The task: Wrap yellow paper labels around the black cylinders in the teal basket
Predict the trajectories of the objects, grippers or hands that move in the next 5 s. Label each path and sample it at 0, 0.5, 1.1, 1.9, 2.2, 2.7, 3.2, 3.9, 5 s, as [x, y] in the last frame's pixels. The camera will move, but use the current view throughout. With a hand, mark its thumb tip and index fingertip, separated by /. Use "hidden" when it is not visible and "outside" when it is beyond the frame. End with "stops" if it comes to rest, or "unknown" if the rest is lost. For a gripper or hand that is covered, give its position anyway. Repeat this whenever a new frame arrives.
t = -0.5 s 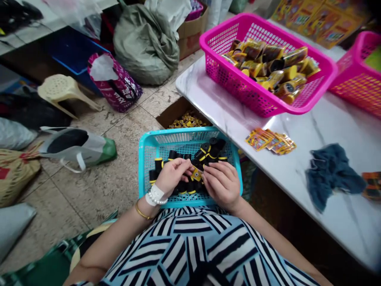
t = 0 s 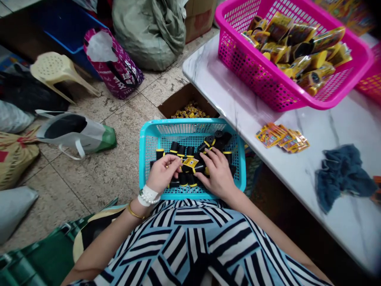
yellow printed label sleeve: [190, 162] [186, 165] [194, 162] [189, 162] [186, 163] [184, 162] [188, 159] [200, 150] [199, 153]
black cylinder with yellow cap: hidden hidden hidden hidden hidden hidden [203, 155] [217, 146] [211, 156]
left hand: [182, 159]/[181, 162] [187, 169]/[186, 162] [190, 163]/[189, 167] [186, 166]/[185, 166] [186, 167]/[184, 169] [182, 164]/[182, 166] [186, 158]/[185, 160] [199, 150]/[196, 151] [196, 148]/[194, 148]
right hand: [199, 172]/[201, 156] [194, 167]/[191, 169] [197, 161]/[200, 169] [191, 167]/[192, 170] [190, 165]/[190, 169] [205, 142]/[206, 139] [206, 160]/[203, 157] [219, 151]/[219, 139] [207, 162]/[214, 152]

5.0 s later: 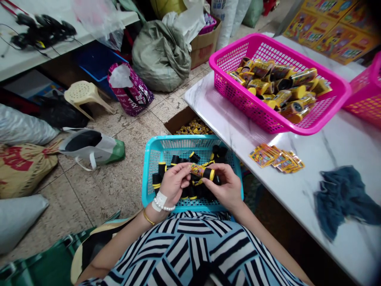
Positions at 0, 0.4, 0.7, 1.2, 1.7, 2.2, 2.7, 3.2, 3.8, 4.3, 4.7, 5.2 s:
yellow printed label sleeve: [197, 170] [193, 171] [197, 172] [198, 177] [198, 176] [191, 173] [193, 173] [194, 173] [191, 181] [296, 85] hidden hidden
black cylinder with yellow cap: [208, 173] [202, 177] [204, 173] [201, 178] [201, 178] [195, 175] [197, 174] [196, 174] [193, 182] [293, 90] hidden hidden
yellow printed label sleeve: hidden hidden hidden hidden hidden hidden hidden hidden hidden hidden [260, 150] [200, 172]
left hand: [193, 167]/[193, 165] [201, 175]/[199, 169] [197, 171]/[198, 169] [199, 171]/[201, 172] [201, 174]/[201, 174] [196, 167]/[195, 173] [201, 179]/[203, 173] [198, 174]/[198, 172] [195, 173]/[197, 179] [196, 171]/[201, 172] [195, 175]/[197, 178] [203, 175]/[201, 173]
right hand: [205, 179]/[211, 170] [202, 182]/[201, 170] [207, 180]/[206, 169] [205, 186]/[204, 177] [205, 176]/[202, 175] [200, 183]/[200, 172] [202, 180]/[204, 174] [200, 178]/[202, 173] [199, 184]/[199, 177] [300, 127]/[333, 101] [257, 157]/[257, 157] [203, 179]/[201, 179]

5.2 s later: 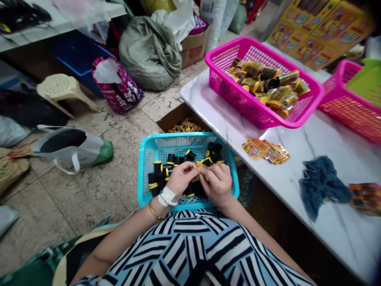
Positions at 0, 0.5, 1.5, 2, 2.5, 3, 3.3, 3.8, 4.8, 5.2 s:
yellow printed label sleeve: [199, 167] [195, 172] [190, 173] [190, 173] [183, 171] [177, 171] [184, 166] [186, 167] [191, 167] [190, 169]
black cylinder with yellow cap: hidden hidden hidden hidden hidden [199, 151] [200, 162] [194, 168] stops
left hand: [202, 169]/[200, 168] [187, 168]/[185, 170] [183, 170]/[185, 172] [184, 172]/[186, 176] [182, 169]/[180, 176] [176, 169]/[175, 170] [180, 164]/[179, 167] [184, 163]/[183, 166] [195, 161]/[196, 163] [199, 171]/[197, 167]
right hand: [202, 174]/[200, 173] [198, 170]/[203, 179] [198, 172]/[201, 183] [197, 171]/[200, 183] [189, 160]/[190, 165] [197, 155]/[192, 147] [200, 164]/[197, 157] [196, 172]/[195, 163] [197, 173]/[195, 159] [198, 175]/[198, 163]

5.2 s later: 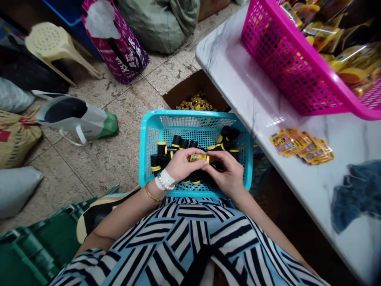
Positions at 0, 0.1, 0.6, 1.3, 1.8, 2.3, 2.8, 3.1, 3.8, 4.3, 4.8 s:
yellow printed label sleeve: [199, 158] [202, 158] [205, 162] [201, 169] [203, 174] [230, 148] hidden hidden hidden hidden hidden
black cylinder with yellow cap: [203, 159] [206, 159] [209, 163] [204, 170] [205, 176] [230, 152] hidden hidden hidden hidden hidden
yellow printed label sleeve: hidden hidden hidden hidden hidden hidden hidden hidden [281, 141] [277, 144] [268, 151]
left hand: [209, 162]/[207, 156] [210, 161]/[209, 155] [212, 168]/[213, 159] [201, 165]/[196, 171] [204, 166]/[200, 172] [219, 162]/[222, 161] [207, 163]/[207, 164] [221, 163]/[219, 166] [234, 163]/[230, 166] [228, 164]/[225, 165] [261, 156]/[252, 158]
right hand: [207, 166]/[209, 153] [208, 167]/[211, 156] [212, 170]/[214, 162] [207, 172]/[206, 167] [208, 180]/[207, 171] [243, 155]/[243, 150] [270, 150]/[273, 139] [271, 151]/[269, 151] [278, 146]/[272, 149] [267, 150]/[271, 148] [280, 149]/[275, 151]

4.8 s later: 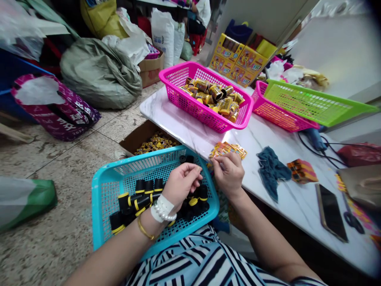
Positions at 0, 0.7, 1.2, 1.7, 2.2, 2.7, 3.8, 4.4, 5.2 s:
yellow printed label sleeve: [210, 163] [186, 193] [172, 200] [170, 203] [152, 213] [152, 205] [165, 186] [163, 188] [166, 192]
black cylinder with yellow cap: hidden hidden hidden hidden hidden [161, 196] [163, 202] [177, 186] [178, 191]
left hand: [203, 168]/[201, 172] [184, 194]/[181, 198] [166, 204]/[170, 204] [164, 205]/[165, 207] [149, 211]/[146, 218] [156, 201]/[155, 204] [157, 179]/[165, 187] [162, 188]/[161, 190] [163, 188]/[161, 193]
right hand: [215, 159]/[214, 162] [187, 195]/[188, 189] [176, 191]/[181, 203] [167, 207]/[169, 210] [157, 195]/[165, 189] [169, 199]/[172, 191] [159, 212]/[150, 201] [179, 188]/[174, 181] [177, 194]/[176, 184]

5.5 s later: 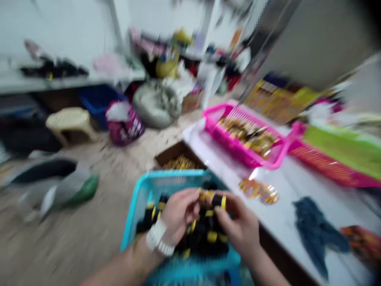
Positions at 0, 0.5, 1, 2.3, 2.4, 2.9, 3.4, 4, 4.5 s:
yellow printed label sleeve: [207, 197] [277, 136] [266, 152] [226, 160] [225, 162] [213, 179] [205, 198] [198, 208] hidden
black cylinder with yellow cap: [218, 202] [295, 143] [274, 157] [230, 161] [229, 163] [216, 179] [207, 201] [200, 213] hidden
left hand: [198, 201]/[199, 205] [294, 130]/[258, 128] [291, 160]/[267, 153] [231, 162]/[224, 159] [233, 166]/[226, 161] [214, 168]/[210, 182] [207, 187]/[202, 199] [203, 210]/[201, 215] [184, 220]/[185, 222]
right hand: [211, 218]/[211, 204] [292, 155]/[307, 129] [272, 164]/[291, 139] [231, 171]/[235, 165] [231, 170]/[233, 168] [219, 192]/[215, 171] [211, 201]/[209, 193] [203, 219]/[202, 215] [264, 180]/[259, 176]

